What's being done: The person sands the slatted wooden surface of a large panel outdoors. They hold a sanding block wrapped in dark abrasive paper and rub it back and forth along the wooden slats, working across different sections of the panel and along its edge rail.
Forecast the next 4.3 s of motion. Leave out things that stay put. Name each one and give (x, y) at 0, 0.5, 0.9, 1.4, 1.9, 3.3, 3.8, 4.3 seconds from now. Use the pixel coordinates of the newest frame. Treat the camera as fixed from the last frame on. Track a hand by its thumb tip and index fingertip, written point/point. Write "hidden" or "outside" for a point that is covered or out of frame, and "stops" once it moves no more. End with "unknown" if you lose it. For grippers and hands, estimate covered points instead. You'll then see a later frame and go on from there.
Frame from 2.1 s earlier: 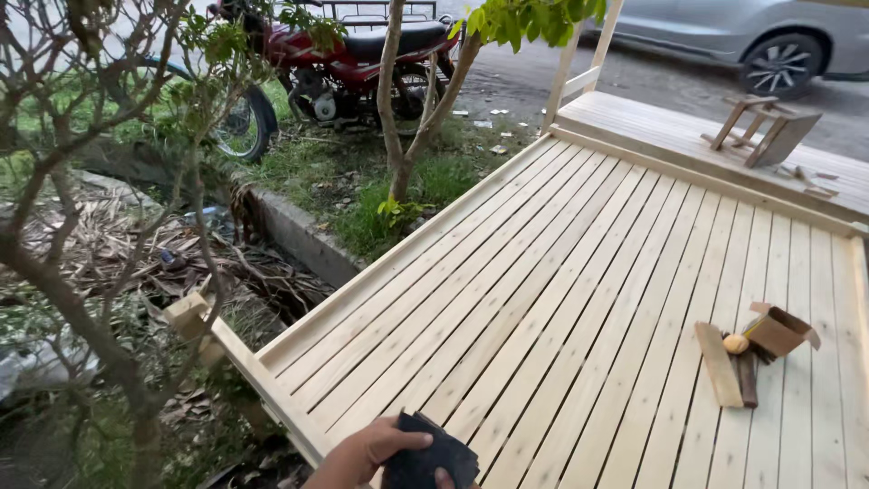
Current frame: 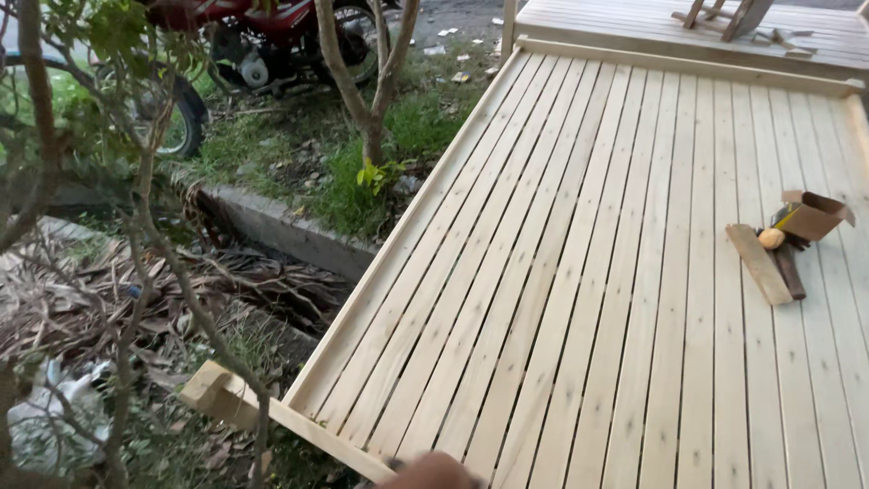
sanding block wrapped in tan and black sandpaper: hidden outside (370, 465) (394, 410) (345, 397) (365, 326) (362, 321) (354, 336)
left hand: (435, 480)/(434, 476) outside (422, 474)/(420, 473) (430, 392)/(425, 395) (353, 369)/(350, 359) (386, 333)/(388, 323) (381, 318)/(387, 305) (372, 327)/(378, 318)

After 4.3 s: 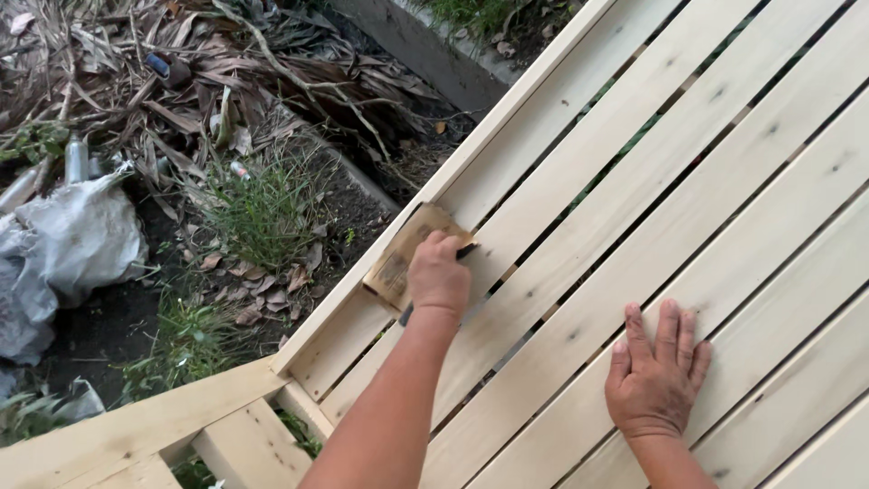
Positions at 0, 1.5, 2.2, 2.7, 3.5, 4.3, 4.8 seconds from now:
sanding block wrapped in tan and black sandpaper: (415, 259) (418, 254) (317, 272) (439, 185) (320, 311) (400, 233) (390, 245)
left hand: (451, 252)/(465, 235) (453, 261)/(459, 249) (367, 285)/(361, 258) (460, 214)/(474, 166) (355, 303)/(334, 279) (414, 244)/(415, 206) (394, 263)/(398, 216)

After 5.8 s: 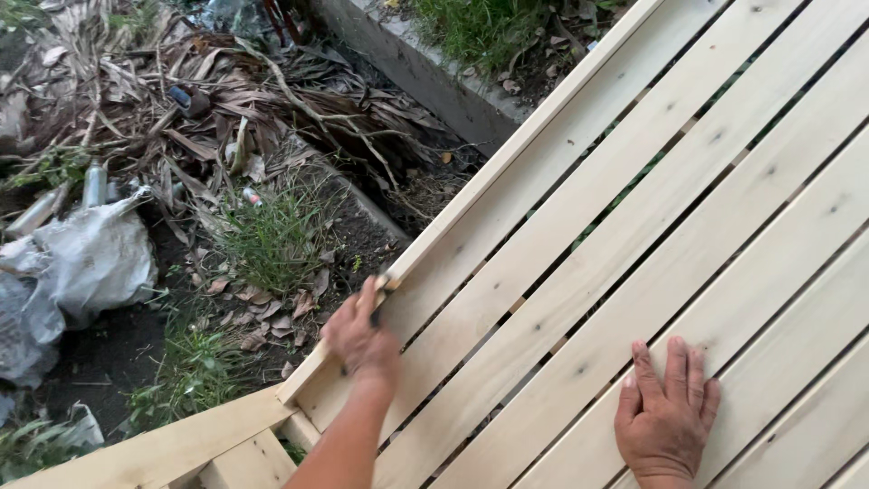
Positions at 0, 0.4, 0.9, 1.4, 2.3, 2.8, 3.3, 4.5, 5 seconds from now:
sanding block wrapped in tan and black sandpaper: (361, 312) (336, 340) (544, 282) (528, 288) (500, 439) (482, 457) (419, 449) (550, 466) (551, 427)
left hand: (373, 310)/(373, 268) (358, 334)/(353, 294) (557, 336)/(580, 294) (547, 344)/(564, 290) (518, 488)/(552, 436) outside/(512, 430) (463, 457)/(445, 403) outside/(595, 478) (590, 462)/(611, 437)
right hand: (629, 377)/(638, 343) (627, 376)/(636, 343) (620, 375)/(632, 338) (649, 410)/(678, 372) outside/(693, 417) outside/(700, 415) outside/(699, 411) (633, 479)/(687, 411) outside/(747, 455)

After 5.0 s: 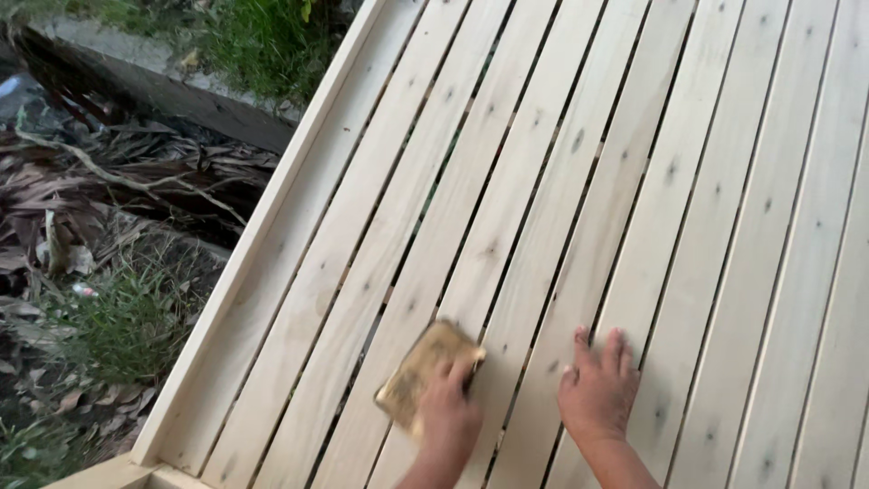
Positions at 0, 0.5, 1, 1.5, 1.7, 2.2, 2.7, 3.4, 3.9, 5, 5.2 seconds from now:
sanding block wrapped in tan and black sandpaper: (429, 375) (419, 401) (410, 414) (397, 442) (410, 415) (422, 385) (428, 364) (442, 322) (413, 393) (373, 355) (348, 400)
left hand: (469, 388)/(477, 360) (451, 411)/(461, 399) (446, 425)/(456, 410) (439, 452)/(444, 435) (448, 428)/(443, 421) (460, 398)/(465, 388) (466, 375)/(471, 365) (475, 333)/(478, 323) (442, 414)/(452, 400) (407, 374)/(412, 359) (380, 424)/(393, 403)
right hand: (570, 372)/(583, 330) (565, 366)/(577, 324) (560, 367)/(574, 323) (562, 366)/(574, 321) (561, 366)/(575, 321) (562, 372)/(571, 328) (556, 372)/(568, 327) (553, 374)/(563, 327) stops

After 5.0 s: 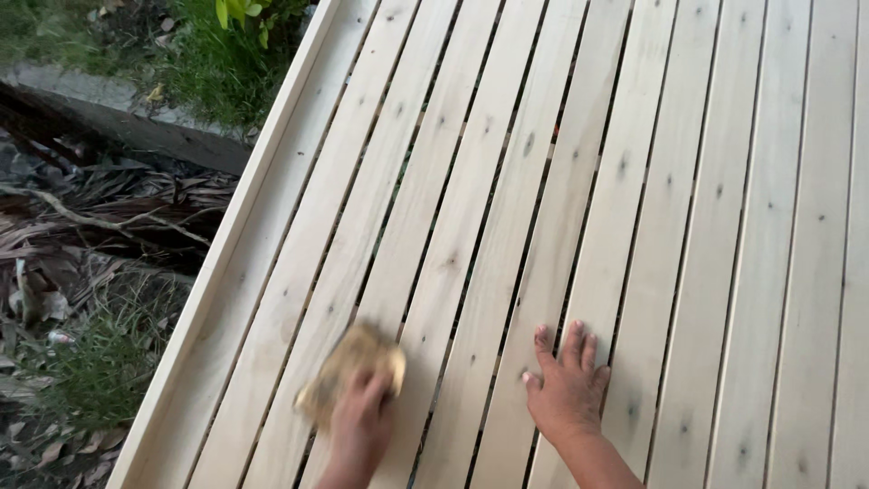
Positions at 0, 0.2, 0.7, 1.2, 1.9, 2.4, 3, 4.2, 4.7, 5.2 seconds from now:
sanding block wrapped in tan and black sandpaper: (350, 376) (332, 423) (334, 413) (502, 316) (501, 303) (592, 301) (602, 268) (593, 295) (588, 325) (603, 269)
left hand: (387, 392)/(391, 376) (367, 445)/(378, 422) (371, 420)/(377, 397) (536, 332)/(543, 319) (529, 305)/(535, 283) (624, 316)/(631, 292) (633, 283)/(646, 263) (634, 306)/(637, 291) (622, 337)/(629, 327) (638, 287)/(646, 262)
right hand: (529, 378)/(541, 330) (528, 379)/(541, 330) (534, 386)/(533, 335) (629, 426)/(647, 355) (647, 435)/(664, 363) (648, 446)/(663, 367) (648, 446)/(663, 372) (672, 393)/(696, 340) stops

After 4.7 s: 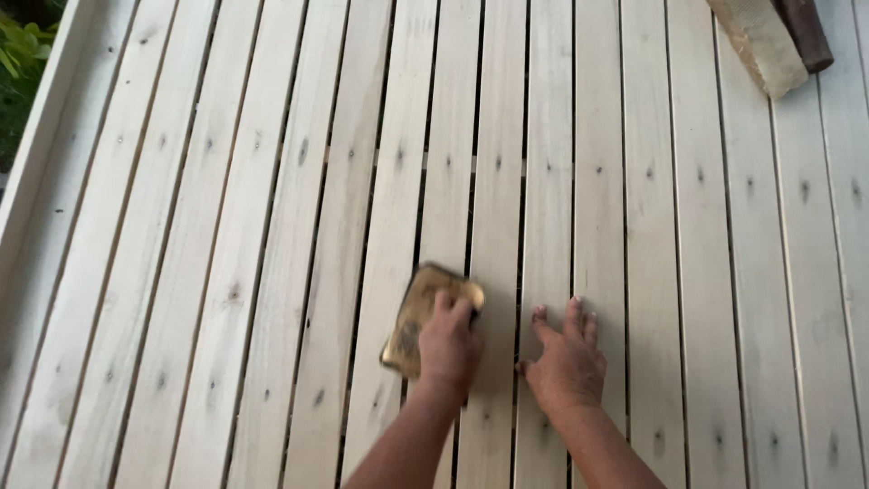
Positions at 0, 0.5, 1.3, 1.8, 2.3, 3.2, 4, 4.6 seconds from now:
sanding block wrapped in tan and black sandpaper: (432, 319) (435, 260) (430, 309) (431, 362) (430, 420) (428, 415) (424, 482) (432, 469)
left hand: (468, 323)/(471, 312) (471, 271)/(475, 243) (465, 324)/(469, 311) (468, 370)/(469, 358) (461, 434)/(469, 417) (412, 411)/(407, 389) outside/(476, 479) (475, 482)/(478, 473)
right hand: (521, 366)/(538, 310) (518, 373)/(537, 316) (521, 370)/(539, 314) (520, 366)/(541, 311) (531, 369)/(542, 312) (482, 412)/(488, 397) (499, 448)/(502, 430) (503, 441)/(502, 435)

